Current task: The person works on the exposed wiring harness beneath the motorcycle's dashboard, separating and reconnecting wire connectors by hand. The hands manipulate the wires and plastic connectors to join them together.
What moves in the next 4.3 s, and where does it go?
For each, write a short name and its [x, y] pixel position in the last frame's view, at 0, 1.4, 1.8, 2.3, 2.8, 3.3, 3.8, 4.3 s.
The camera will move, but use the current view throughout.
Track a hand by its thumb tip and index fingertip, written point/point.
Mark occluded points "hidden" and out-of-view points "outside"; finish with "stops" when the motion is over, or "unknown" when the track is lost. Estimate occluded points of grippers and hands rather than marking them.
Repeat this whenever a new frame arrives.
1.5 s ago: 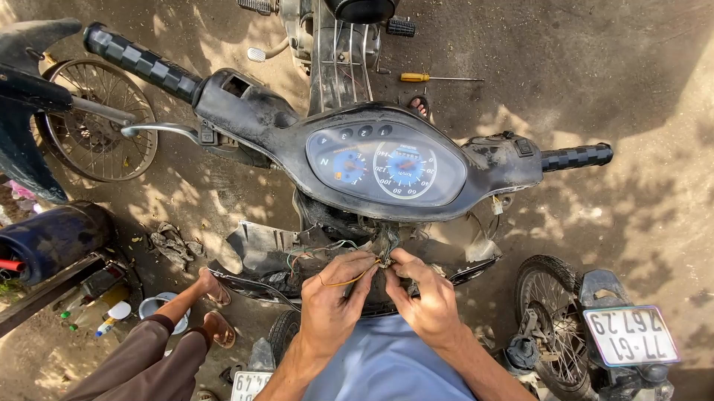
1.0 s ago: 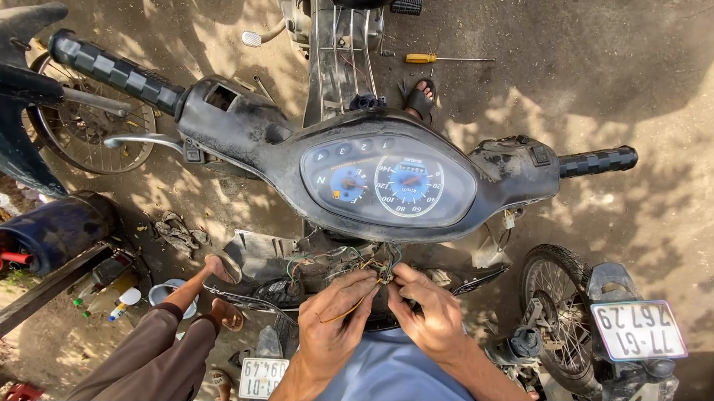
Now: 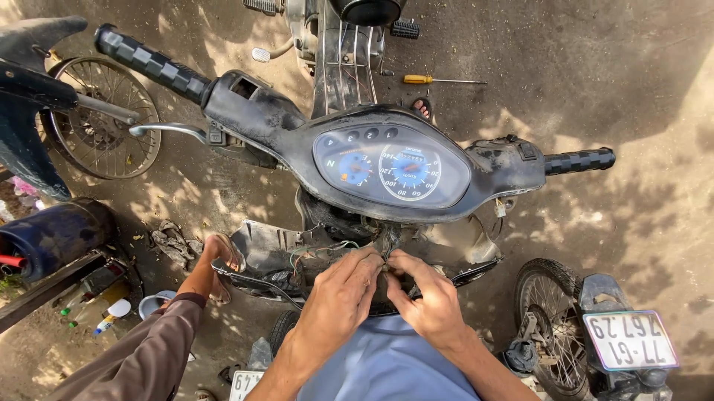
thin orange jumper wire: hidden [347, 231] [353, 228] [355, 219] [351, 226] [347, 226] [352, 215] [359, 227]
white plastic connector with wires: [386, 265] [357, 257] [359, 254] [358, 249] [351, 260] [349, 260] [363, 248] [374, 247]
left hand: [373, 275]/[382, 260] [323, 184]/[330, 183] [324, 184]/[329, 187] [325, 178]/[332, 161] [319, 177]/[329, 169] [321, 180]/[327, 172] [324, 182]/[331, 181] [328, 202]/[332, 195]
right hand: [392, 278]/[393, 261] [354, 261]/[355, 247] [355, 257]/[359, 242] [355, 252]/[359, 236] [344, 264]/[351, 247] [341, 264]/[348, 246] [358, 247]/[365, 233] [373, 248]/[374, 229]

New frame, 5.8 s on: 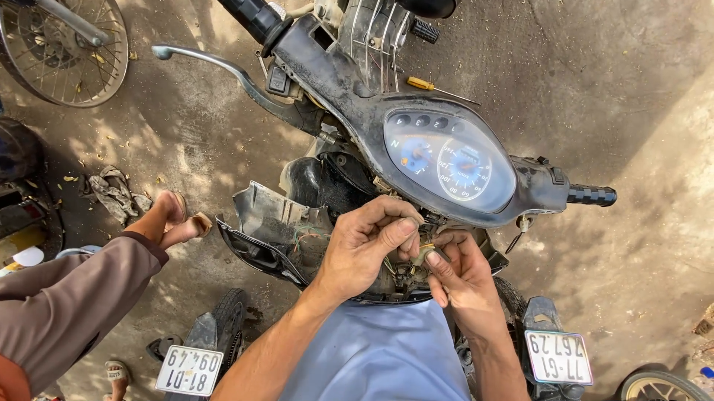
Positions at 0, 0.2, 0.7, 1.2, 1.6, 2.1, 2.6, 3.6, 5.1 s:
thin orange jumper wire: [389, 265] hidden hidden hidden [337, 269] [360, 281] [376, 288] hidden hidden
white plastic connector with wires: [426, 252] [423, 250] [425, 256] [419, 265] [413, 260] [412, 259] [422, 252] [441, 249] [432, 240]
left hand: [410, 225]/[418, 223] [421, 226]/[431, 222] [430, 227]/[449, 220] [402, 275]/[420, 268] [298, 267]/[310, 246] [416, 244]/[414, 249] [416, 242]/[418, 250] [422, 267]/[424, 258] [406, 260]/[397, 265]
right hand: [430, 257]/[435, 247] [434, 254]/[435, 229] [441, 253]/[447, 218] [418, 271]/[443, 242] [402, 274]/[433, 250] [399, 275]/[429, 256] [412, 271]/[432, 258] [449, 251]/[454, 241] [421, 259]/[449, 225]

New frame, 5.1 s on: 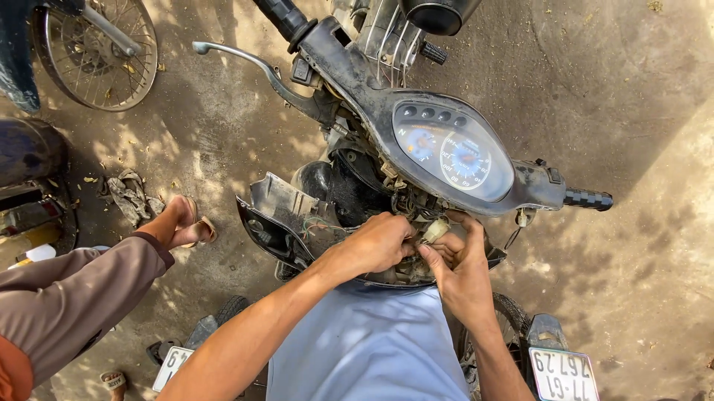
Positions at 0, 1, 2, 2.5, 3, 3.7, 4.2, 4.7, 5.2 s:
black electrical tape strip: hidden hidden hidden [415, 265] [423, 260] hidden hidden [420, 266] [421, 248]
left hand: [410, 250]/[401, 255] [399, 260]/[392, 267] [383, 246]/[386, 243] [408, 267]/[405, 273] [418, 261]/[426, 255] [416, 249]/[419, 245] [395, 271]/[414, 260] [404, 264]/[406, 263] [415, 250]/[424, 239]
right hand: [424, 248]/[451, 218] [433, 248]/[448, 223] [416, 264]/[408, 232] [427, 281]/[437, 276] [430, 260]/[451, 234] [421, 256]/[419, 241] [432, 275]/[432, 257] [420, 285]/[431, 297] [427, 253]/[437, 247]

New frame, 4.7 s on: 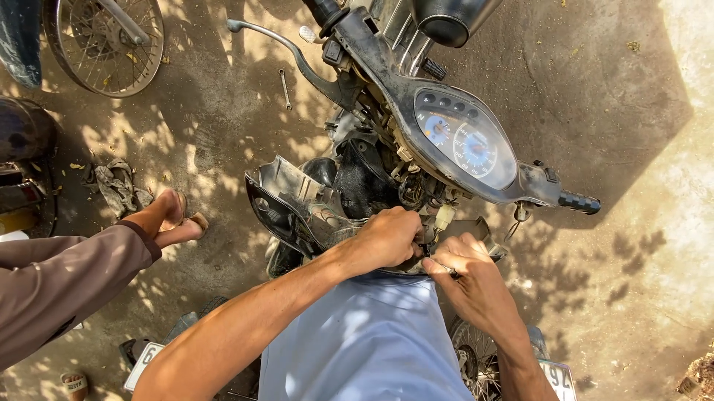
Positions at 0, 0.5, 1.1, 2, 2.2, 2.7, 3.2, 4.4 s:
white plastic connector with wires: [444, 217] [441, 216] [437, 225] [438, 221] [436, 220] [437, 225] [433, 223] [433, 233]
black electrical tape strip: [425, 250] [426, 231] hidden hidden hidden hidden [408, 294] hidden
left hand: [408, 248]/[410, 248] [422, 232]/[429, 225] [422, 237]/[424, 233] [423, 242]/[421, 251] [420, 232]/[423, 228] [417, 232]/[416, 233] [396, 260]/[402, 261] [395, 264]/[407, 249]
right hand: [426, 265]/[435, 279] [434, 234]/[441, 234] [429, 260]/[433, 242] [455, 247]/[452, 226] [418, 237]/[429, 236] [422, 257]/[437, 238] [443, 248]/[430, 248] [423, 279]/[439, 275]

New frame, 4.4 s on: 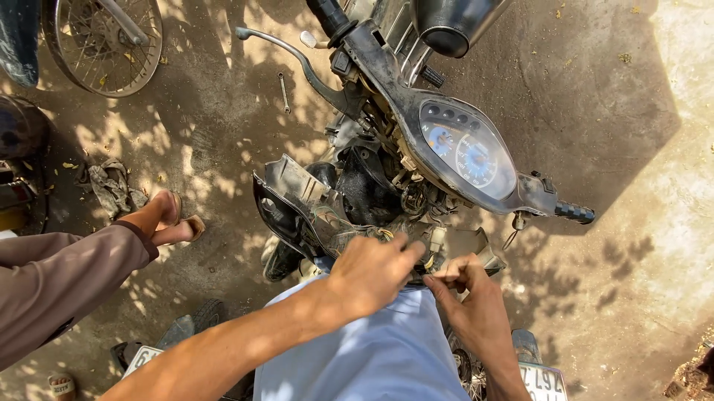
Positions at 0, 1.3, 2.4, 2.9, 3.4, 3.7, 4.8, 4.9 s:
white plastic connector with wires: [437, 237] [439, 232] [435, 223] [438, 226] [441, 226] [439, 226] [428, 244] [429, 242]
black headlight cowl: [340, 239] [362, 256] [376, 265] [367, 260] stops
left hand: [399, 268]/[411, 252] [361, 225]/[380, 191] [386, 247]/[392, 218] [406, 242]/[412, 238] [406, 251]/[416, 235] [417, 257]/[416, 243] [418, 264]/[415, 262] [420, 261]/[416, 259]
right hand: [426, 283]/[442, 280] [430, 259]/[439, 237] [415, 232]/[435, 222] [423, 242]/[431, 222] [437, 250]/[441, 222] [434, 246]/[442, 219] [429, 254]/[433, 230] [429, 251]/[432, 232]

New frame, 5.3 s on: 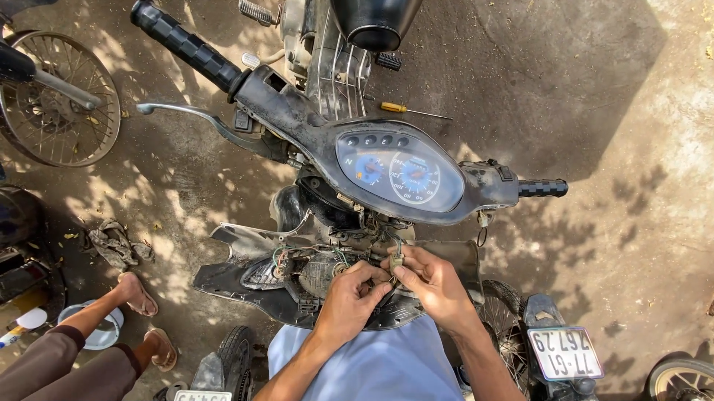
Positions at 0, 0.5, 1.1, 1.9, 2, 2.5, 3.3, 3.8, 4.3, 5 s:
thin orange jumper wire: hidden hidden hidden [341, 312] [330, 320] [275, 351] hidden hidden hidden hidden
white plastic connector with wires: [396, 262] [386, 265] [385, 271] [384, 271] [385, 271] [388, 265] [390, 268] [390, 266] [384, 267] [381, 269]
left hand: [389, 284]/[389, 280] [386, 250]/[388, 252] [381, 248]/[383, 252] [357, 254]/[361, 250] [335, 274]/[343, 260] [255, 312]/[268, 303] [354, 283]/[366, 269] [362, 272]/[362, 273] [345, 266]/[351, 265] [343, 274]/[347, 278]
right hand: [394, 269]/[397, 245] [381, 276]/[393, 244] [392, 248]/[385, 256] [390, 259]/[382, 246] [388, 269]/[382, 251] [387, 274]/[381, 261] [395, 274]/[382, 253] [396, 272]/[380, 253] [387, 273]/[374, 255] [381, 279]/[384, 259]

